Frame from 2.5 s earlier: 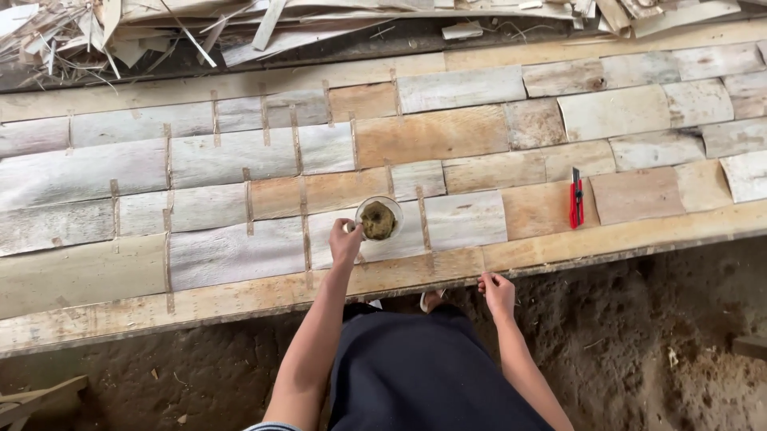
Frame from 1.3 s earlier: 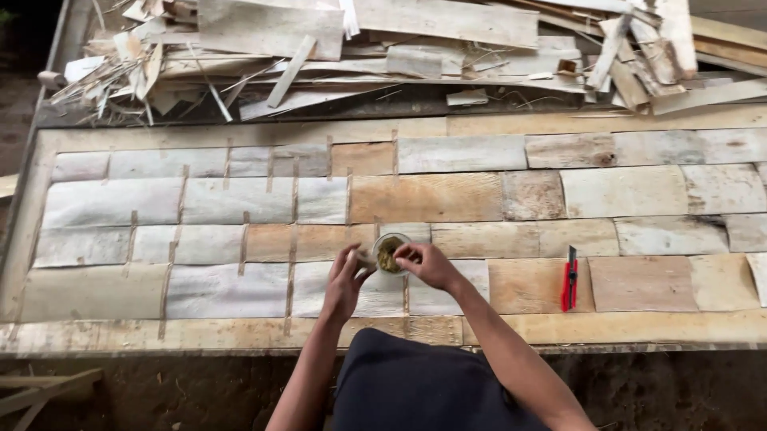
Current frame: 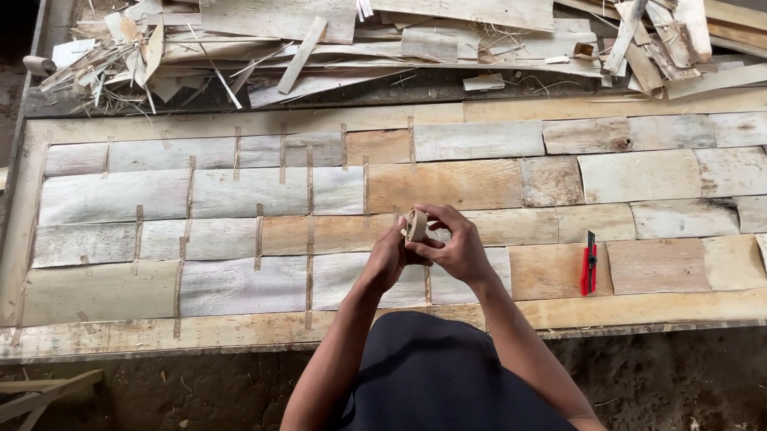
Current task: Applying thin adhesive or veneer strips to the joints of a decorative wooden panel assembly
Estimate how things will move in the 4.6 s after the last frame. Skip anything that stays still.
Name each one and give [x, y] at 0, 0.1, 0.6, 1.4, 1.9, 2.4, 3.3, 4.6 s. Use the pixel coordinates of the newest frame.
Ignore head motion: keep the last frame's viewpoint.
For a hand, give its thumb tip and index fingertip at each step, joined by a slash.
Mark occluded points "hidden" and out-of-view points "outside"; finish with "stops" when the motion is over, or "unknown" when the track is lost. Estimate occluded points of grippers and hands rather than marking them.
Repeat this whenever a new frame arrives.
roll of brown paper tape: [416, 226] [417, 231] [421, 237] [412, 239] [418, 242] [414, 242] [409, 245] hidden
short strip of paper tape: hidden hidden hidden hidden hidden hidden [437, 241] [417, 238]
left hand: [405, 217]/[426, 221] [401, 218]/[419, 217] [435, 259]/[427, 215] [422, 251]/[413, 212] [419, 249]/[427, 228] [422, 242]/[425, 232] [415, 244]/[422, 235] [377, 254]/[370, 242]
right hand: [405, 248]/[417, 206] [407, 248]/[418, 209] [434, 220]/[430, 244] [424, 236]/[429, 232] [434, 229]/[445, 216] [419, 244]/[429, 210] [418, 246]/[423, 235] [423, 238]/[421, 235]

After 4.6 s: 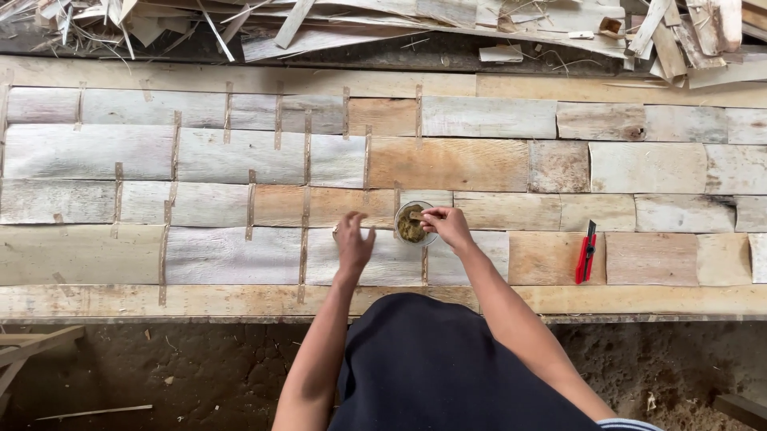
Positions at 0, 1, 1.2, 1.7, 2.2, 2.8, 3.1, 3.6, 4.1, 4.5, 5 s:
short strip of paper tape: [418, 215] [409, 213] [407, 213] [416, 220] [419, 223] [418, 222] [418, 222] [455, 208] [509, 158] [519, 136] [514, 100]
left hand: [374, 229]/[367, 215] [401, 215]/[392, 199] [400, 214]/[390, 198] [414, 245]/[421, 220] [421, 255]/[420, 218] [420, 253]/[421, 212] [417, 250]/[413, 212] [430, 242]/[422, 212] [448, 137]/[458, 121] [470, 98]/[474, 85] [460, 105]/[471, 85]
right hand: [425, 216]/[422, 212] [420, 218]/[420, 213] [418, 221]/[419, 218] [418, 228]/[420, 228] [420, 230]/[416, 232] [426, 225]/[422, 235] [421, 227]/[421, 235] [468, 216]/[465, 220] [519, 164]/[514, 168] [532, 143]/[526, 148] [526, 107]/[522, 113]

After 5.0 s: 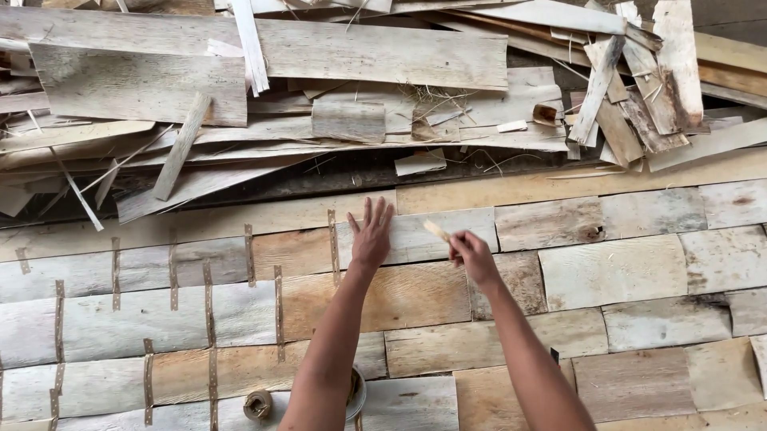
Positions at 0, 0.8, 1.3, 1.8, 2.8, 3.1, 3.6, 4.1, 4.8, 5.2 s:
short strip of paper tape: [437, 231] [404, 204] [399, 205] [399, 206] hidden hidden hidden hidden [401, 208] [395, 206]
left hand: [383, 230]/[392, 207] [383, 233]/[394, 206] [381, 233]/[393, 208] [378, 237]/[392, 211] [387, 237]/[396, 209] [387, 239]/[396, 209] [388, 239]/[396, 210] [391, 238]/[397, 214] [386, 240]/[396, 210] [385, 267]/[382, 246]
right hand: [452, 240]/[449, 245] [412, 196]/[416, 202] [410, 196]/[414, 201] [408, 201]/[416, 203] [392, 232]/[395, 206] [391, 229]/[396, 203] [391, 232]/[395, 205] [392, 232]/[398, 205] [397, 227]/[406, 198] [384, 306]/[388, 309]

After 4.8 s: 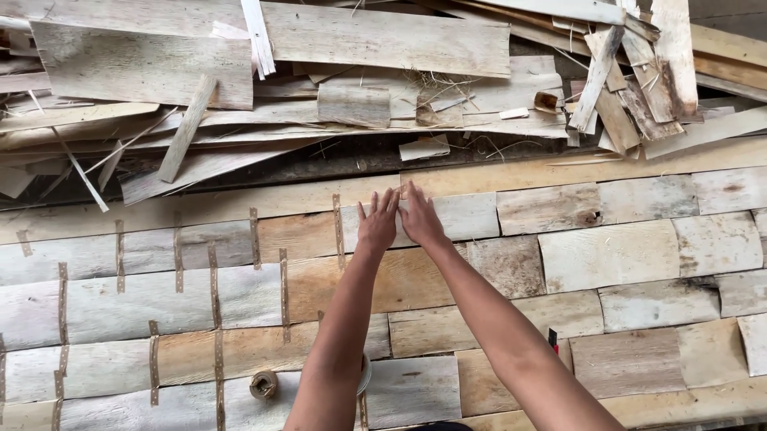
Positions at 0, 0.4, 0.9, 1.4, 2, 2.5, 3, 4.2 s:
roll of brown paper tape: [264, 384] [264, 384] [264, 384] [258, 385] [269, 376] [264, 382] [268, 405] [266, 411]
clear bowl with brown sponge: [363, 372] [363, 372] [363, 372] [363, 372] [328, 379] [292, 414] [285, 418] [285, 418]
left hand: [387, 222]/[398, 194] [387, 248]/[385, 227] [285, 355]/[301, 355] [248, 400]/[236, 388] [263, 406]/[260, 369] [263, 411]/[255, 384] outside/[263, 406] outside/[268, 406]
right hand: [399, 209]/[407, 182] [386, 285]/[390, 289] [381, 339]/[378, 339] [374, 351]/[376, 351] [353, 379]/[355, 385] [316, 392]/[326, 374] outside/[253, 422] outside/[261, 427]

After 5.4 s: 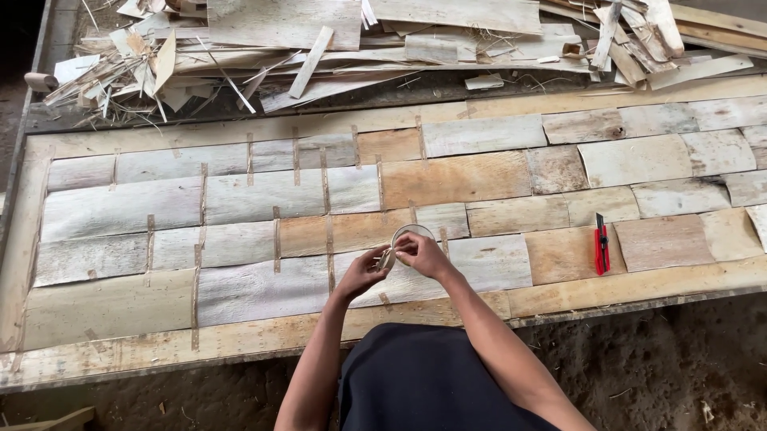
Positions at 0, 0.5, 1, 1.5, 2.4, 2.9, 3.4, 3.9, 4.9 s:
short strip of paper tape: hidden hidden hidden hidden hidden hidden hidden [406, 247] [430, 231]
left hand: [391, 273]/[390, 246] [392, 268]/[394, 250] [394, 257]/[396, 258] [386, 267]/[394, 256] [388, 262]/[391, 257] [388, 260]/[393, 255] [385, 256]/[390, 261] [388, 249]/[395, 260] [373, 253]/[387, 259]
right hand: [396, 255]/[394, 244] [396, 260]/[395, 251] [393, 262]/[396, 240] [395, 256]/[395, 246] [389, 264]/[389, 251] [389, 264]/[389, 248] [385, 255]/[394, 246] [392, 250]/[405, 242] [414, 235]/[427, 227]

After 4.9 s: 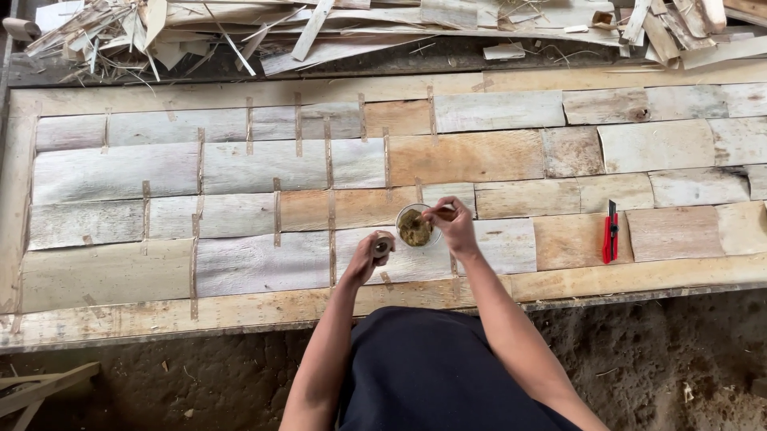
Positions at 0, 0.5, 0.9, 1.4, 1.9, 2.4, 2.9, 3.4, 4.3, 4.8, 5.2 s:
roll of brown paper tape: [382, 245] [369, 247] [359, 248] stops
short strip of paper tape: [439, 212] [418, 222] [406, 222] [408, 219] [416, 227] [418, 231] [421, 228] [418, 230] [464, 197] [517, 168] [515, 103]
left hand: [377, 231]/[392, 238] [382, 233]/[375, 222] [402, 221]/[397, 210] [398, 217]/[390, 201] [423, 254]/[420, 218] [421, 256]/[414, 218] [426, 261]/[421, 217] [423, 258]/[412, 218] [446, 240]/[419, 214] [454, 173]/[453, 165] [467, 129]/[466, 106]
right hand: [422, 215]/[436, 207] [428, 219]/[433, 215] [415, 224]/[418, 215] [418, 224]/[419, 223] [422, 230]/[418, 233] [423, 235]/[419, 241] [425, 225]/[424, 240] [425, 233]/[421, 237] [476, 199]/[473, 202] [522, 168]/[520, 172] [527, 97]/[518, 108]

